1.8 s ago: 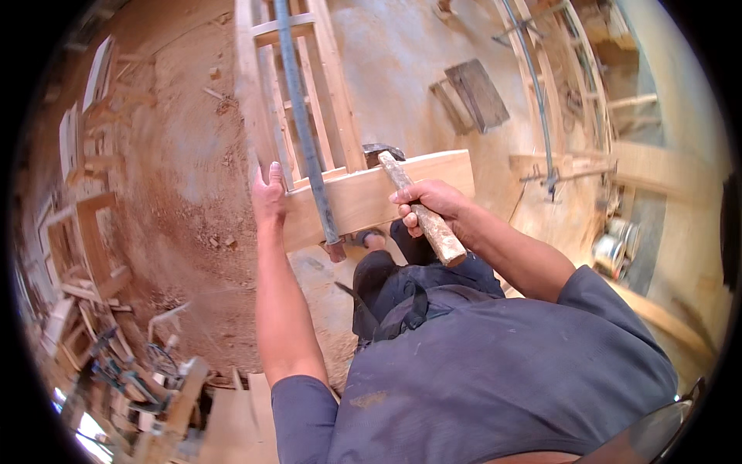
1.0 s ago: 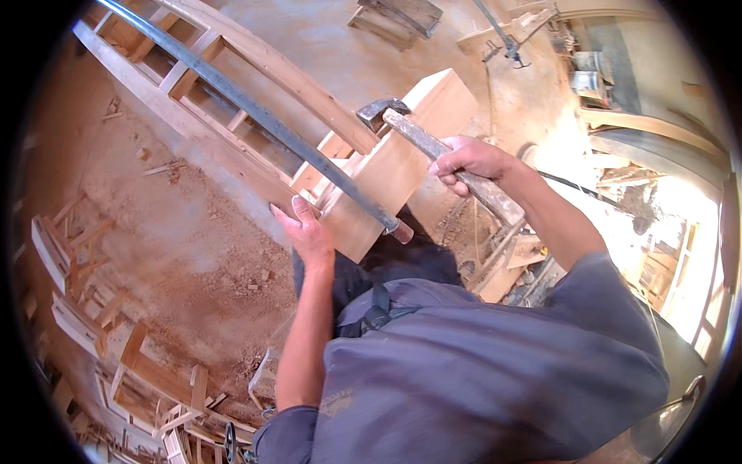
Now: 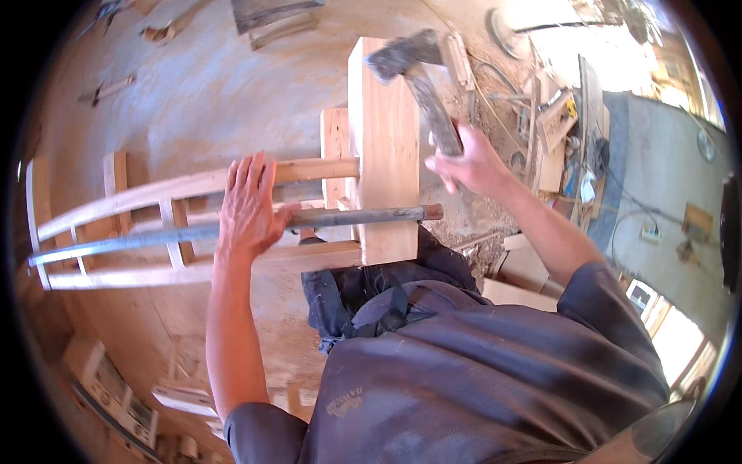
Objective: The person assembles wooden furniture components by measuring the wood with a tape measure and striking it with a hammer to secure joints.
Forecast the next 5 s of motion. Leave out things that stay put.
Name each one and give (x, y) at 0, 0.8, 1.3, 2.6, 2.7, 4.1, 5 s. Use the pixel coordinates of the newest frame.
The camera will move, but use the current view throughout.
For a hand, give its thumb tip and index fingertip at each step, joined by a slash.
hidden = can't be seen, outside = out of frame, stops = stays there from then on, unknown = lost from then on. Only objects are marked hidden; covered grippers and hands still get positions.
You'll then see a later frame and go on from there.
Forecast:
wooden-handled hammer: (432, 110) outside (392, 32) outside outside (397, 65) (396, 115)
left hand: (293, 204)/(269, 162) (267, 216)/(277, 174) (270, 218)/(278, 176) (272, 216)/(282, 178) (272, 215)/(281, 177) (276, 206)/(273, 182) (271, 209)/(270, 187)
right hand: (433, 162)/(432, 143) outside (397, 41)/(400, 35) outside outside (425, 88)/(421, 68) (426, 142)/(423, 135)

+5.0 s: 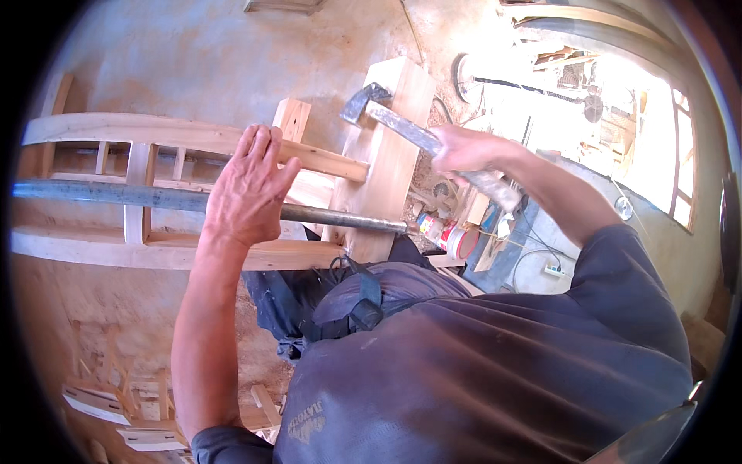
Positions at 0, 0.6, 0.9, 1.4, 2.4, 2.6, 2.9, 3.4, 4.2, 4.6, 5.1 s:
wooden-handled hammer: (423, 139) (459, 177) (455, 228) (465, 225) hidden hidden hidden hidden hidden hidden hidden
yellow tape measure: (508, 158) (508, 158) (508, 158) (508, 158) (499, 154) (499, 147) (480, 154) (464, 153) (390, 81) (390, 117) (385, 116)
left hand: (272, 191)/(283, 166) (257, 203)/(284, 149) (341, 233)/(356, 191) (329, 236)/(335, 194) (416, 256)/(403, 243) (474, 192)/(466, 172) (462, 161)/(457, 139) (452, 184)/(444, 179) (349, 261)/(324, 275) (342, 254)/(332, 247) (333, 248)/(327, 232)
right hand: (445, 171)/(437, 163) (449, 202)/(449, 195) (445, 230)/(444, 236) (461, 223)/(457, 225) (502, 147)/(498, 146) (504, 142)/(488, 129) (474, 157)/(466, 132) (465, 147)/(439, 149) (380, 82)/(372, 79) (370, 109)/(364, 106) (369, 113)/(363, 107)

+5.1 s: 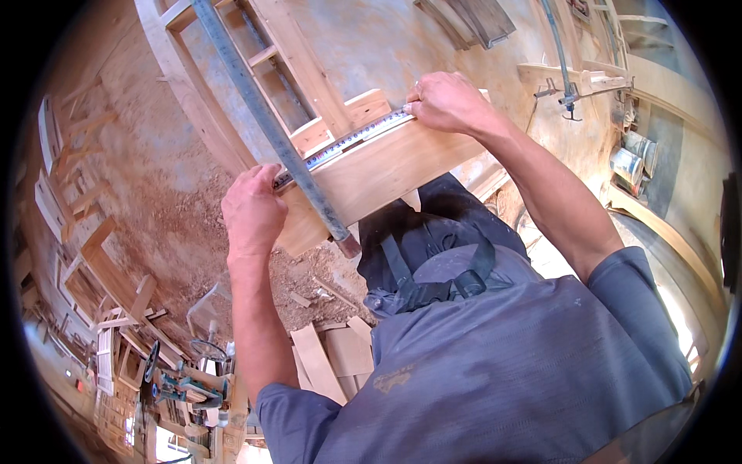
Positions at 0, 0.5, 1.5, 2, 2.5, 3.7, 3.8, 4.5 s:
yellow tape measure: (420, 107) (420, 110) (419, 113) (511, 105) (583, 58) hidden hidden hidden
left hand: (267, 185)/(277, 167) (262, 183)/(272, 172) (262, 174)/(268, 167) (295, 190)/(238, 192) (281, 204)/(230, 215) (155, 67)/(139, 83) unknown
right hand: (412, 108)/(414, 104) (422, 109)/(425, 109) (414, 104)/(419, 107) (487, 99)/(484, 97) (558, 65)/(555, 67) unknown

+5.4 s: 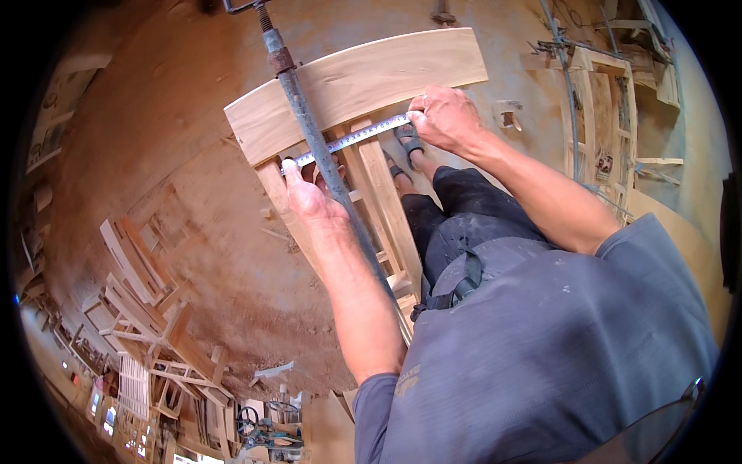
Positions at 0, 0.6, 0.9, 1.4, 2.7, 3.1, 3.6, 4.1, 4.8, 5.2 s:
yellow tape measure: (420, 116) (419, 114) (418, 115) (461, 144) (490, 355) (504, 344) (502, 341) (497, 350) (505, 339) (508, 342)
left hand: (285, 165)/(307, 154) (282, 165)/(302, 156) (284, 165)/(302, 156) (333, 224)/(330, 214) (468, 352)/(467, 346) (499, 341)/(499, 338) (495, 336)/(498, 331) (491, 346)/(494, 341) (501, 334)/(507, 328) (503, 337)/(509, 331)
right hand: (413, 115)/(414, 113) (416, 115)/(416, 115) (417, 114)/(417, 115) (455, 144)/(454, 144) (483, 351)/(480, 345) (463, 361)/(459, 357) (378, 357)/(371, 354) (406, 359)/(392, 361) (425, 379)/(417, 388) (423, 373)/(416, 386)

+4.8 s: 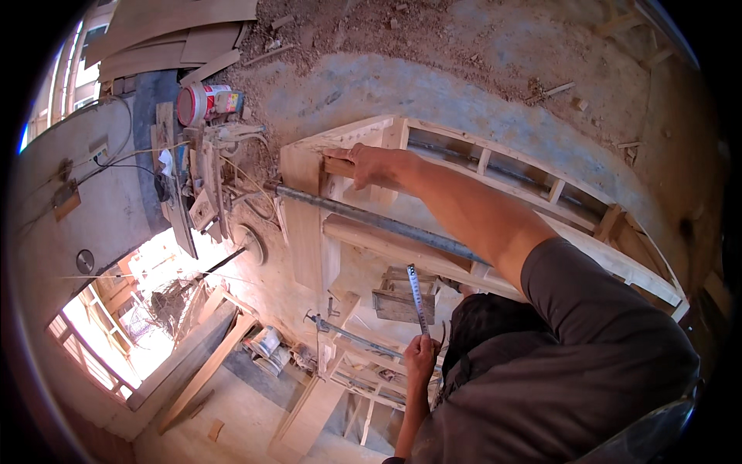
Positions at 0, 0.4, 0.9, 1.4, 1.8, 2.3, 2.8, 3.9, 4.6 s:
wooden-handled hammer: hidden hidden hidden (200, 165) (201, 151) (212, 163) (367, 187) (427, 99) (436, 114)
yellow tape measure: (427, 346) (418, 347) (352, 339) (211, 219) (201, 212) stops
left hand: (425, 335)/(435, 345) (416, 335)/(425, 345) (338, 329)/(346, 321) (216, 212)/(204, 215) (211, 161)/(204, 162) (211, 178)/(203, 167) (319, 184)/(301, 144) (339, 179)/(318, 148) (337, 179)/(317, 148)
right hand: (362, 185)/(328, 150) (369, 180)/(331, 148) (371, 166)/(342, 137) (359, 155)/(362, 127) (367, 174)/(362, 148) (332, 163)/(348, 147) (351, 197)/(368, 178) (389, 98)/(404, 89) (405, 101)/(417, 94)

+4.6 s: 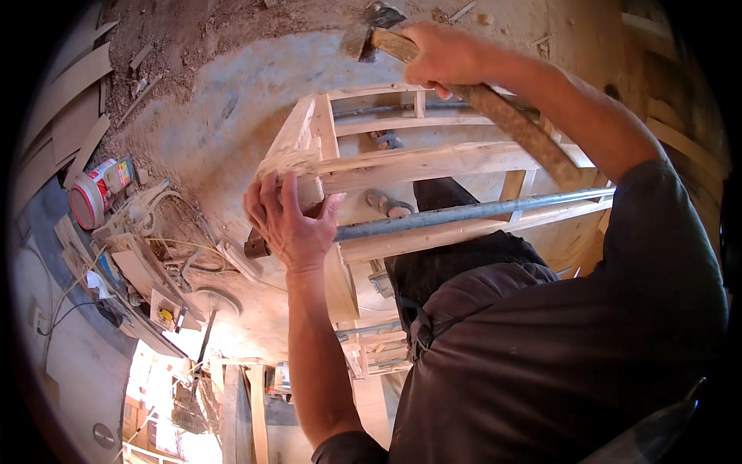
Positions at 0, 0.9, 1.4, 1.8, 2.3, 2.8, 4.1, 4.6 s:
wooden-handled hammer: (452, 79) (456, 186) (473, 242) (522, 290) (556, 306) (590, 300) (657, 216) (664, 191)
left hand: (332, 199)/(294, 173) (332, 194)/(295, 171) (328, 190)/(292, 170) (316, 181)/(278, 161) (533, 160)/(531, 122) (602, 147)/(601, 120) (616, 162)/(618, 148) (617, 160)/(613, 149)
right hand: (409, 72)/(411, 59) (470, 199)/(457, 180) (489, 238)/(478, 229) (507, 291)/(507, 275) (537, 301)/(539, 293) (576, 293)/(577, 291) (649, 210)/(648, 214) (659, 197)/(659, 196)

